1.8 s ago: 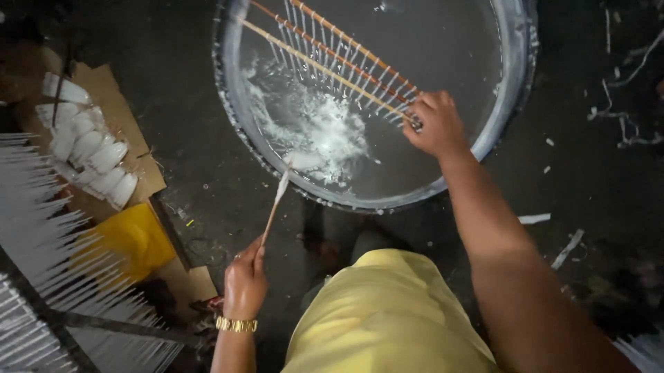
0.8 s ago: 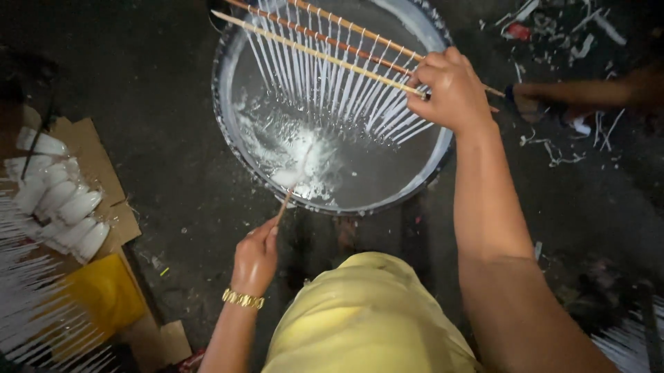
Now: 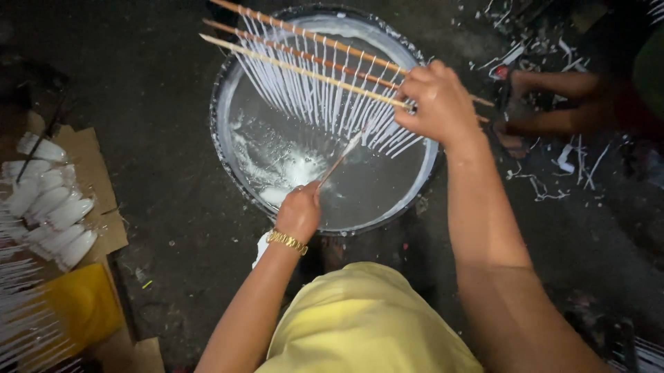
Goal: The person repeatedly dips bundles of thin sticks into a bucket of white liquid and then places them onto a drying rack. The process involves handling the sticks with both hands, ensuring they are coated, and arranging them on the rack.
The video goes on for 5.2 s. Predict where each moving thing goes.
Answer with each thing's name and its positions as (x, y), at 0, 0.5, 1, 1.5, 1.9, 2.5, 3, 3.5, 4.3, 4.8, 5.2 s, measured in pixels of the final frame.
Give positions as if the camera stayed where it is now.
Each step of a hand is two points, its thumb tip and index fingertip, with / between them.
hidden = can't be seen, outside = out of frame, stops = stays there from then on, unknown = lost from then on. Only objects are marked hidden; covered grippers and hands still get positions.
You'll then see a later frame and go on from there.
wooden stick with white wax-coated tip: (343, 155) (337, 170) (293, 192) (238, 242) (180, 316) (158, 333) outside outside outside outside outside
bundle of three rods with wicks (pale, red-brown, tan): (334, 70) (328, 42) (273, 73) (119, 184) (14, 269) outside outside outside outside outside outside
left hand: (314, 194)/(318, 184) (312, 205)/(314, 208) (251, 263)/(252, 239) (214, 294)/(219, 275) outside/(158, 364) outside outside outside outside outside outside
right hand: (401, 107)/(399, 100) (423, 80)/(424, 70) (377, 103)/(377, 94) (217, 178)/(221, 181) (86, 248)/(68, 231) outside outside outside outside unknown

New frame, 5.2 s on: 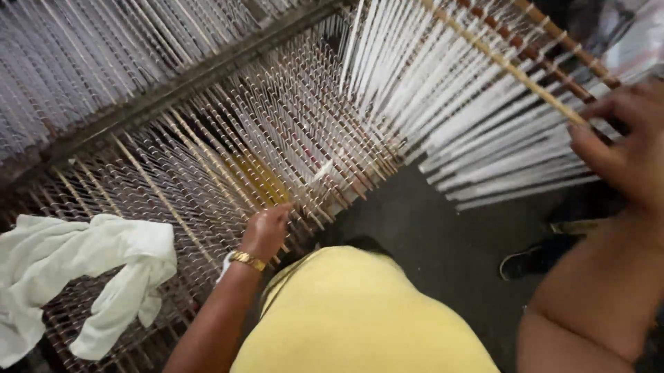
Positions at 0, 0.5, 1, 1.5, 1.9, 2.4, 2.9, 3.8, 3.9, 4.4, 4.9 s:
wooden stick with white wax-coated tip: (319, 177) (298, 157) (303, 162) (304, 173) (308, 174) (302, 168) (304, 162) (302, 168) (302, 169) stops
bundle of three rods with wicks (pale, red-brown, tan): (503, 70) (449, 10) (392, 42) (380, 59) (389, 68) (391, 84) hidden hidden hidden hidden hidden
left hand: (283, 216)/(293, 213) (281, 203)/(280, 193) (292, 213)/(290, 203) (298, 220)/(294, 210) (301, 221)/(298, 209) (295, 216)/(294, 205) (292, 213)/(293, 199) (293, 220)/(293, 206) (292, 221)/(292, 207) stops
right hand: (572, 128)/(580, 120) (482, 32)/(485, 29) (414, 84)/(420, 85) (402, 103)/(407, 101) (397, 110)/(400, 110) (406, 129)/(406, 126) (408, 153)/(409, 142) (402, 145)/(389, 135) (400, 145)/(388, 133) (394, 137)/(379, 125) (400, 123)/(383, 111)

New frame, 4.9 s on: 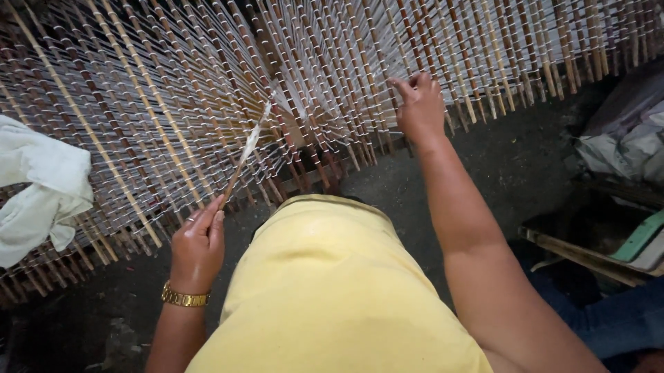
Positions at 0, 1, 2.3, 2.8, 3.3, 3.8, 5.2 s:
wooden stick with white wax-coated tip: (248, 149) (250, 144) (227, 148) (180, 146) (200, 91) (201, 13) outside
bundle of three rods with wicks (brown, orange, brown): hidden hidden (363, 42) (365, 33) (454, 18) (547, 130) outside
left hand: (218, 215)/(223, 196) (219, 207)/(225, 189) (197, 218)/(202, 199) (156, 220)/(158, 199) (154, 166)/(165, 145) (183, 159)/(211, 129) outside
right hand: (407, 107)/(391, 83) (406, 146)/(413, 133) (361, 99)/(368, 95) (368, 94)/(376, 92) (453, 85)/(463, 81) (585, 294)/(596, 291) outside

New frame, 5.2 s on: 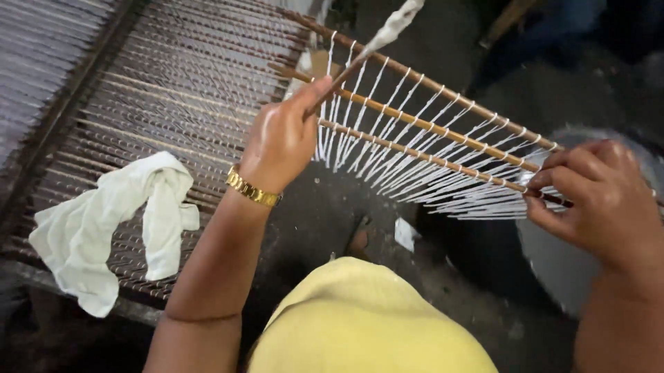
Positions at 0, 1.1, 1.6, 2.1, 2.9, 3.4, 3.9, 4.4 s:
wooden stick with white wax-coated tip: (368, 50) (482, 219) (533, 248) (472, 197) (347, 262) (422, 265) (399, 283) (443, 244)
bundle of three rods with wicks (brown, orange, brown): (425, 126) hidden hidden outside outside (623, 219) (573, 213) (592, 215)
left hand: (306, 112)/(324, 77) (494, 274)/(497, 254) (532, 321)/(531, 306) (475, 261)/(471, 245) (339, 296)/(324, 303) (418, 295)/(408, 297) (399, 321)/(394, 320) (440, 270)/(423, 279)

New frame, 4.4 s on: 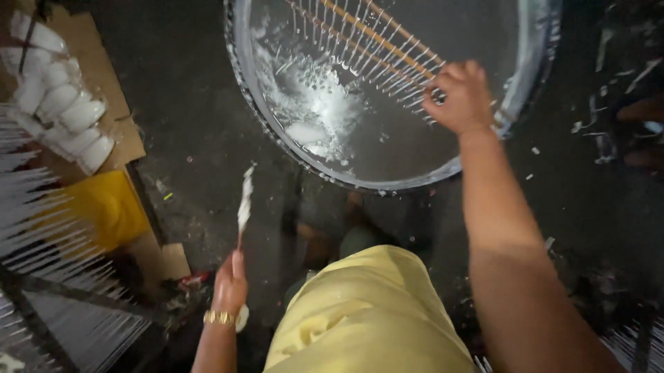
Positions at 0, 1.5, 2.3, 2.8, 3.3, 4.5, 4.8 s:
wooden stick with white wax-coated tip: (244, 209) (208, 105) (176, 166) (271, 96) (297, 36) (291, 175) (284, 174)
bundle of three rods with wicks (brown, orange, brown): (379, 44) (416, 17) (365, 45) outside outside (371, 24) (367, 43)
left hand: (240, 253)/(245, 259) (216, 196)/(218, 172) (198, 240)/(201, 219) (252, 162)/(257, 148) (269, 103)/(270, 89) (270, 218)/(273, 209) (266, 228)/(268, 217)
right hand: (428, 91)/(431, 89) (467, 81)/(477, 77) (417, 100)/(420, 98) (511, 63)/(510, 56) (553, 54)/(553, 46) (435, 94)/(441, 88) (415, 98)/(419, 93)

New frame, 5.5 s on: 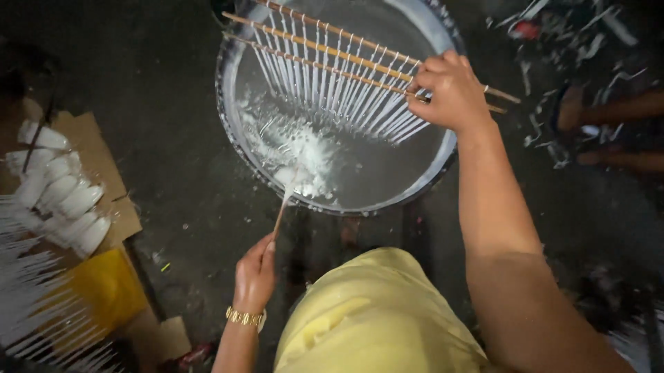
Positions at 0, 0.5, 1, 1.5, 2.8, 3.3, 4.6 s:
wooden stick with white wax-coated tip: (286, 200) (353, 166) (388, 128) (395, 114) (83, 346) outside outside
bundle of three rods with wicks (brown, orange, brown): (353, 62) (367, 57) (369, 35) outside (39, 121) outside outside
left hand: (270, 247)/(275, 234) (325, 216)/(331, 200) (362, 175)/(362, 164) (370, 153)/(372, 151) outside outside outside
right hand: (411, 97)/(413, 95) (421, 87)/(420, 84) (424, 72)/(441, 70) (485, 20)/(486, 17) (214, 144)/(206, 125) outside outside

